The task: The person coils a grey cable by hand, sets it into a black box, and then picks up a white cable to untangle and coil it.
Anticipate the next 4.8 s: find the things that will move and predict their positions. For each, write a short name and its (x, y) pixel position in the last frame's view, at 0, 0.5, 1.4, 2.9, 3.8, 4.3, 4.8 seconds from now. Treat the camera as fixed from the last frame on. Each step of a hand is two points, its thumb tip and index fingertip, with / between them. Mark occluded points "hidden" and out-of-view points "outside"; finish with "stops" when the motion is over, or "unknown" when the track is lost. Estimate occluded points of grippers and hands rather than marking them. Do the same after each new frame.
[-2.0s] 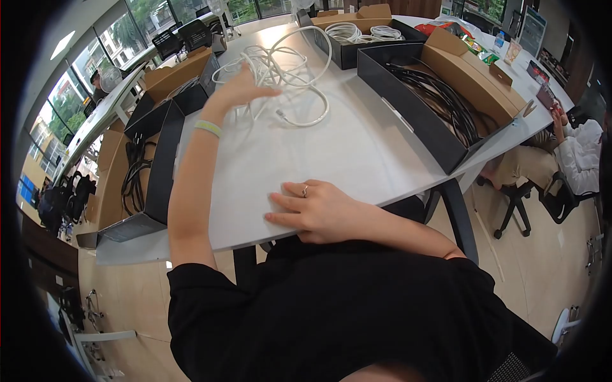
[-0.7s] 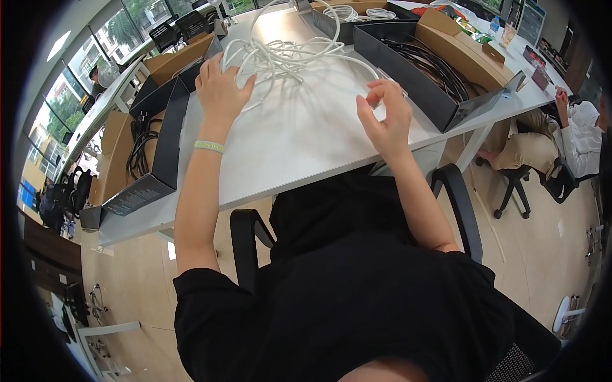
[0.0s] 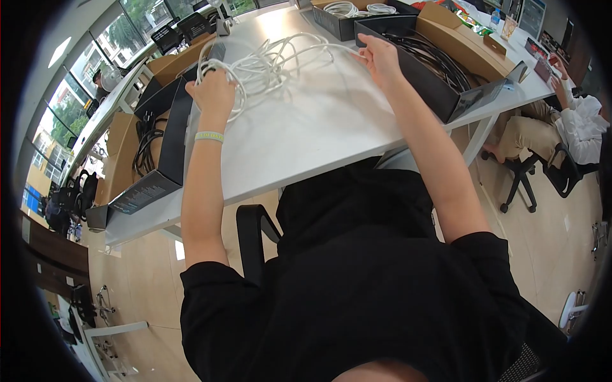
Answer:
long white network cable: (263, 69) (264, 72) (295, 76) (301, 75) (306, 71) (326, 66) (341, 79)
left hand: (232, 82)/(224, 77) (234, 77)/(234, 87) (279, 73)/(282, 92) (288, 70)/(275, 53) (193, 48)/(205, 56) (245, 109)/(262, 147) (404, 204)/(391, 226)
right hand: (360, 35)/(365, 46) (314, 78)/(332, 80) (312, 80)/(305, 81) (324, 71)/(312, 58) (342, 57)/(344, 58) (370, 101)/(375, 83) (424, 175)/(407, 141)

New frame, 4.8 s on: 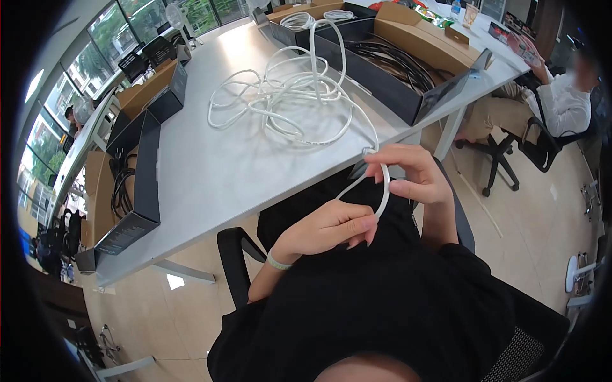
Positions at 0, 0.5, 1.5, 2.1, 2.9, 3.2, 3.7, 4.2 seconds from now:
long white network cable: (295, 103) (309, 102) (292, 112) (285, 125) (295, 127) (286, 120) (288, 124) (306, 116)
left hand: (374, 220)/(364, 242) (359, 229)/(371, 198) (330, 177)/(327, 188) (352, 227)/(341, 217) (284, 154)/(298, 154) (250, 141)/(273, 140) (245, 139)/(267, 135) (250, 140)/(270, 135)
right hand: (391, 190)/(370, 157) (422, 143)/(409, 142) (354, 204)/(380, 199) (343, 214)/(328, 206) (361, 194)/(365, 166) (411, 261)/(413, 256) (404, 256)/(396, 247) (399, 276)/(382, 266)

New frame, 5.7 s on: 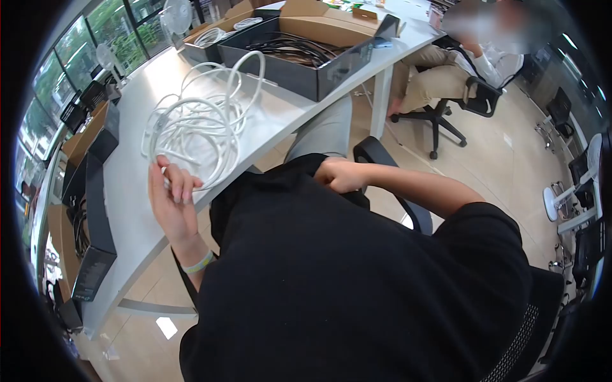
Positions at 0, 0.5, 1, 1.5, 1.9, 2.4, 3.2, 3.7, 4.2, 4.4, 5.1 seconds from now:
long white network cable: (199, 126) (188, 133) (191, 131) (192, 133) (192, 130) (190, 129) (184, 127) (187, 136) (196, 133) (201, 132) (223, 143)
left hand: (150, 167)/(168, 162) (136, 169)/(154, 163) (139, 177)/(150, 173) (141, 171)/(151, 165) (141, 172)/(151, 169) (142, 172)/(152, 170) (150, 199)/(168, 191) (197, 241)/(221, 233) (187, 180)/(206, 188) (207, 183)/(220, 183) (209, 185)/(208, 161)
right hand: (321, 194)/(327, 190) (271, 165)/(285, 165) (230, 238)/(233, 225) (306, 177)/(304, 180) (250, 160)/(251, 161) (291, 172)/(290, 168) (266, 167)/(247, 160) (241, 199)/(223, 160) (233, 133)/(215, 133) (239, 129)/(220, 131) (273, 134)/(257, 118)

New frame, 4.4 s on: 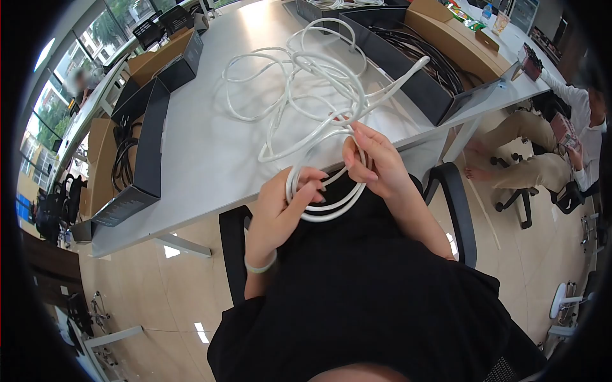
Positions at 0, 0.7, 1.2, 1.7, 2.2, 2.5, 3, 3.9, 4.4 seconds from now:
long white network cable: (318, 115) (339, 137) (329, 147) (317, 161) (297, 147) (291, 152) (312, 159) (329, 163) (331, 180)
left hand: (309, 179)/(320, 180) (307, 177)/(312, 148) (334, 201)/(310, 159) (284, 165)/(295, 153) (234, 161)/(237, 147) (223, 159)/(232, 161) (248, 161)/(252, 137) (315, 187)/(348, 183) (339, 233)/(343, 192)
right hand: (362, 129)/(338, 121) (396, 152)/(384, 125) (339, 168)/(323, 147) (377, 199)/(353, 149) (449, 222)/(433, 205) (386, 212)/(374, 182) (390, 185)/(409, 182) (403, 154)/(403, 151) (396, 176)/(394, 179)

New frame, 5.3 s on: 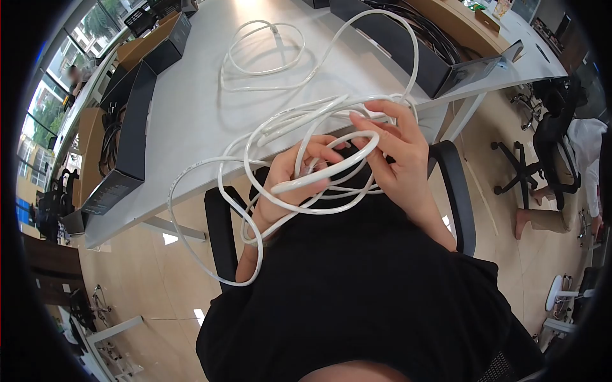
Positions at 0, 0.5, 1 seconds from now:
long white network cable: (301, 148) (281, 129) (286, 124)
left hand: (325, 172)/(338, 160) (271, 132)/(282, 112) (286, 133)/(296, 114)
right hand: (360, 143)/(356, 117) (315, 203)/(295, 182) (341, 168)/(366, 142)

